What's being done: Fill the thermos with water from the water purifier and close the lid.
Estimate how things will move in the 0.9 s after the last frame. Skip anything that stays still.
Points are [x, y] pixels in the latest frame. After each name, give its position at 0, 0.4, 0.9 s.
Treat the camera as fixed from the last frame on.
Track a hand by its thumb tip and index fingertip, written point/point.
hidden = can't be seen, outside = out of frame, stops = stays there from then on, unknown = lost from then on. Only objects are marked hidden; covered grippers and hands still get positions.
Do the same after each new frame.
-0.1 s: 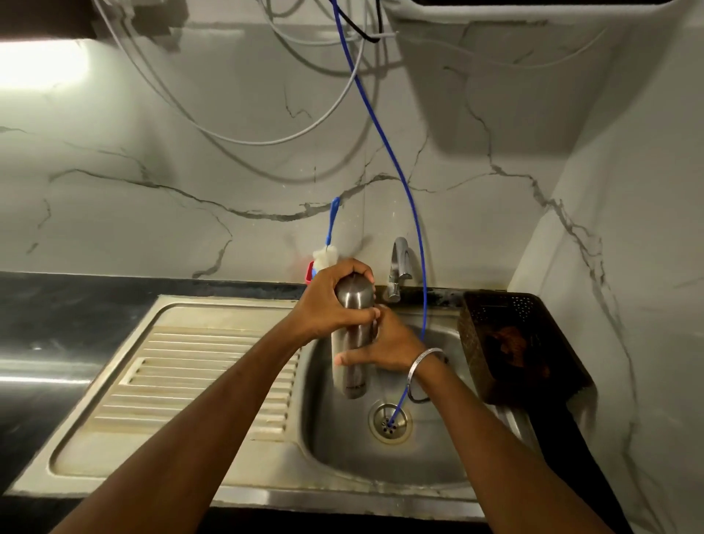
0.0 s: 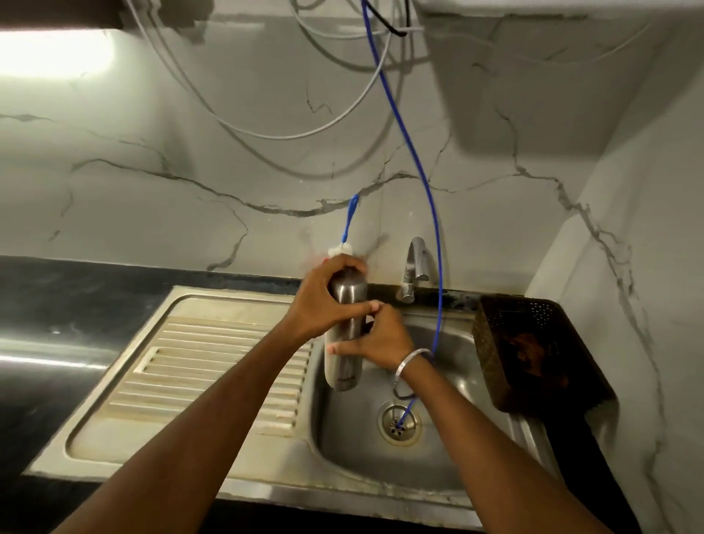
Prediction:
stainless steel thermos: [345, 329] [269, 304] [256, 313]
left hand: [374, 307]/[360, 271] [288, 286]/[264, 257] [272, 298]/[252, 267]
right hand: [330, 351]/[348, 314] [248, 325]/[277, 300] [236, 329]/[260, 306]

